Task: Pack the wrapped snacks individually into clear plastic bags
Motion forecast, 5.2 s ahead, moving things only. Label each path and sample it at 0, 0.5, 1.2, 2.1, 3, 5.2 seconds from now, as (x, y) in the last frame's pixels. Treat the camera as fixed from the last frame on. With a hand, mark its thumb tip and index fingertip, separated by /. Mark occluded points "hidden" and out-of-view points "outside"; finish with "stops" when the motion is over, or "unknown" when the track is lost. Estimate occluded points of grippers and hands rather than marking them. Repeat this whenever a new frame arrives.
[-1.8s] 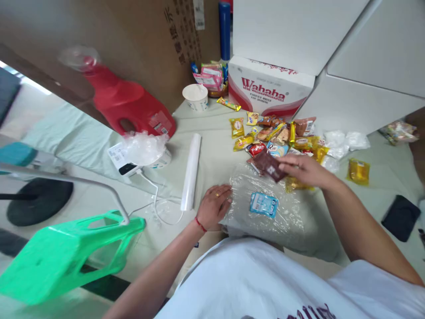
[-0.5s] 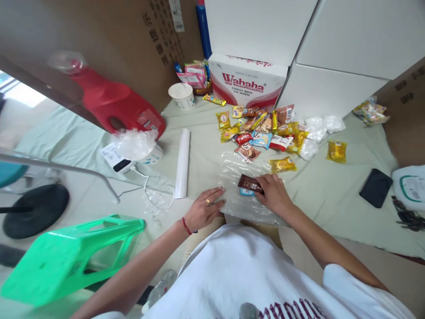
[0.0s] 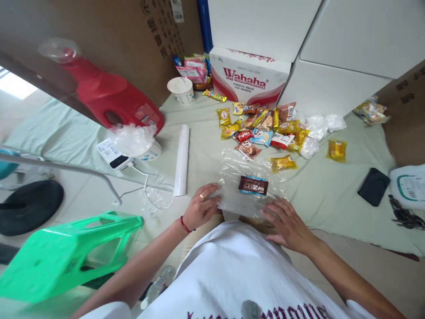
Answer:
clear plastic bag: (251, 186) (251, 177) (256, 176) (249, 184) (255, 188) hidden
left hand: (216, 202)/(223, 200) (225, 172)/(224, 177) (246, 190)/(260, 183) (228, 166)/(224, 165) (249, 182)/(241, 170) (203, 124)/(207, 124)
right hand: (267, 230)/(261, 210) (282, 179)/(278, 180) (258, 165)/(254, 158) (252, 200)/(243, 189) (267, 188)/(273, 177) unknown

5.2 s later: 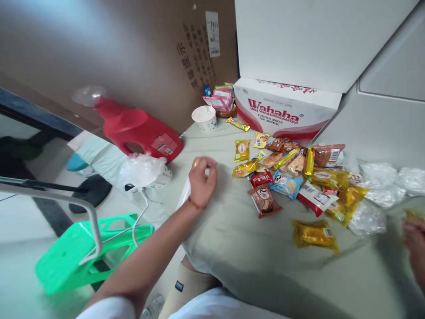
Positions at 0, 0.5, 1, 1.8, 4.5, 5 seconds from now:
pink translucent plastic bowl: (224, 112) (223, 107) (219, 130) (309, 141) outside outside
bunch of assorted snack packets: (220, 97) (221, 96) (209, 117) (256, 144) (281, 155) (281, 155)
white paper cup: (205, 118) (205, 118) (205, 118) (205, 118) (231, 171) (264, 264)
left hand: (213, 166)/(217, 166) (236, 118)/(235, 111) (218, 137)/(221, 136) (269, 149)/(263, 157) (224, 192)/(231, 194) (243, 264)/(254, 255)

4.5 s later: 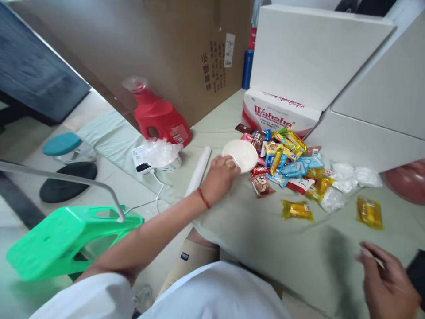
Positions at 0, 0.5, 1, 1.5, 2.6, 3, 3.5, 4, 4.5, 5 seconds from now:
white paper cup: (240, 157) (265, 219) (264, 217) (262, 230) outside outside stops
wad of clear plastic bags: hidden (252, 214) (287, 210) (337, 162) (342, 165) stops
clear plastic bag: hidden hidden hidden hidden hidden (344, 201) (272, 224) (268, 217) (266, 222) (259, 223)
left hand: (234, 172)/(239, 175) (248, 223)/(256, 216) (256, 214)/(253, 203) (248, 219)/(255, 213) (231, 234)/(228, 233) (233, 231)/(230, 233) (273, 226)/(267, 221) (254, 210)/(249, 211) (253, 223)/(251, 223) (248, 215)/(248, 215)
right hand: (362, 253)/(362, 241) (260, 219)/(259, 207) (293, 218)/(292, 201) (338, 154)/(352, 157) outside (346, 203)/(349, 207) (277, 225)/(279, 230) (287, 228)/(286, 218) (272, 225)/(272, 218) (269, 228)/(267, 228)

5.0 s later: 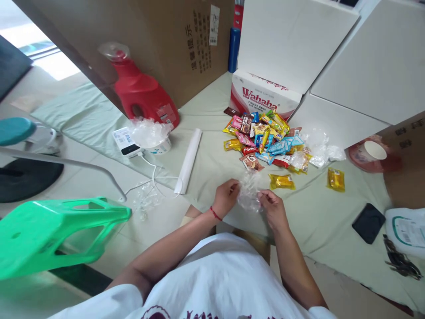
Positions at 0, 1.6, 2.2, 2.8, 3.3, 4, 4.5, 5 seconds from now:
clear plastic bag: (250, 191) (247, 198) (244, 199) (243, 190) (247, 195) (246, 197) (246, 202) (246, 202)
yellow wrapped cake: (282, 182) (282, 182) (282, 182) (282, 182) (282, 182) (282, 182) (277, 180) (291, 175)
left hand: (240, 186)/(240, 187) (232, 180)/(225, 185) (229, 172)/(224, 180) (222, 170)/(217, 176) unknown
right hand: (259, 194)/(257, 196) (270, 192)/(271, 195) (273, 186)/(269, 199) (260, 193)/(264, 185) (275, 198)/(279, 193) (261, 215)/(256, 205) (283, 186)/(276, 177) (285, 153)/(278, 144)

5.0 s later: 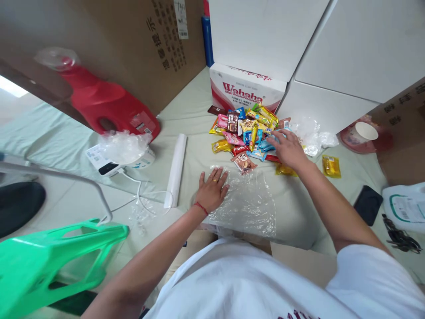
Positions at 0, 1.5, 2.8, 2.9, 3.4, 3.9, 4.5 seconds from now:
light blue snack packets: (268, 142) (234, 199) (245, 200) (245, 199) (244, 203) (247, 198) (233, 194)
left hand: (227, 186)/(228, 173) (225, 185)/(228, 174) (226, 186)/(227, 174) (226, 186)/(228, 174) (227, 186)/(228, 174) (227, 186)/(228, 173) (220, 180)/(219, 170)
right hand: (277, 148)/(269, 140) (234, 211)/(230, 188) (251, 206)/(239, 191) (251, 207)/(239, 191) (250, 208)/(236, 195) (254, 207)/(245, 190) (234, 205)/(230, 185)

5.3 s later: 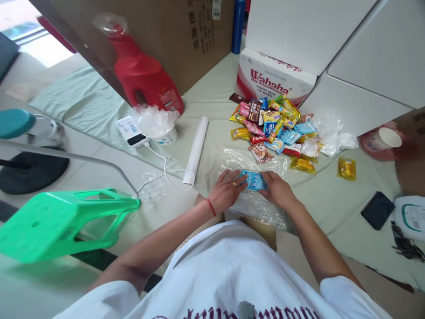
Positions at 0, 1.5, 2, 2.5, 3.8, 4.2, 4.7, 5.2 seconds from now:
clear plastic bag: (255, 188) (254, 185) (254, 173) (256, 175) (248, 180) (244, 180) (246, 181) (257, 184)
left hand: (239, 190)/(248, 186) (221, 202)/(228, 201) (229, 164)/(230, 161) (245, 176)/(253, 174) (237, 171)/(249, 159) (215, 170)/(215, 174) (232, 179)/(224, 182) (250, 183)/(250, 181)
right hand: (261, 190)/(259, 173) (272, 221)/(265, 216) (280, 177)/(278, 175) (264, 164)/(264, 156) (258, 188)/(242, 185) (254, 192)/(243, 186) (251, 196)/(243, 188) (266, 187)/(262, 179)

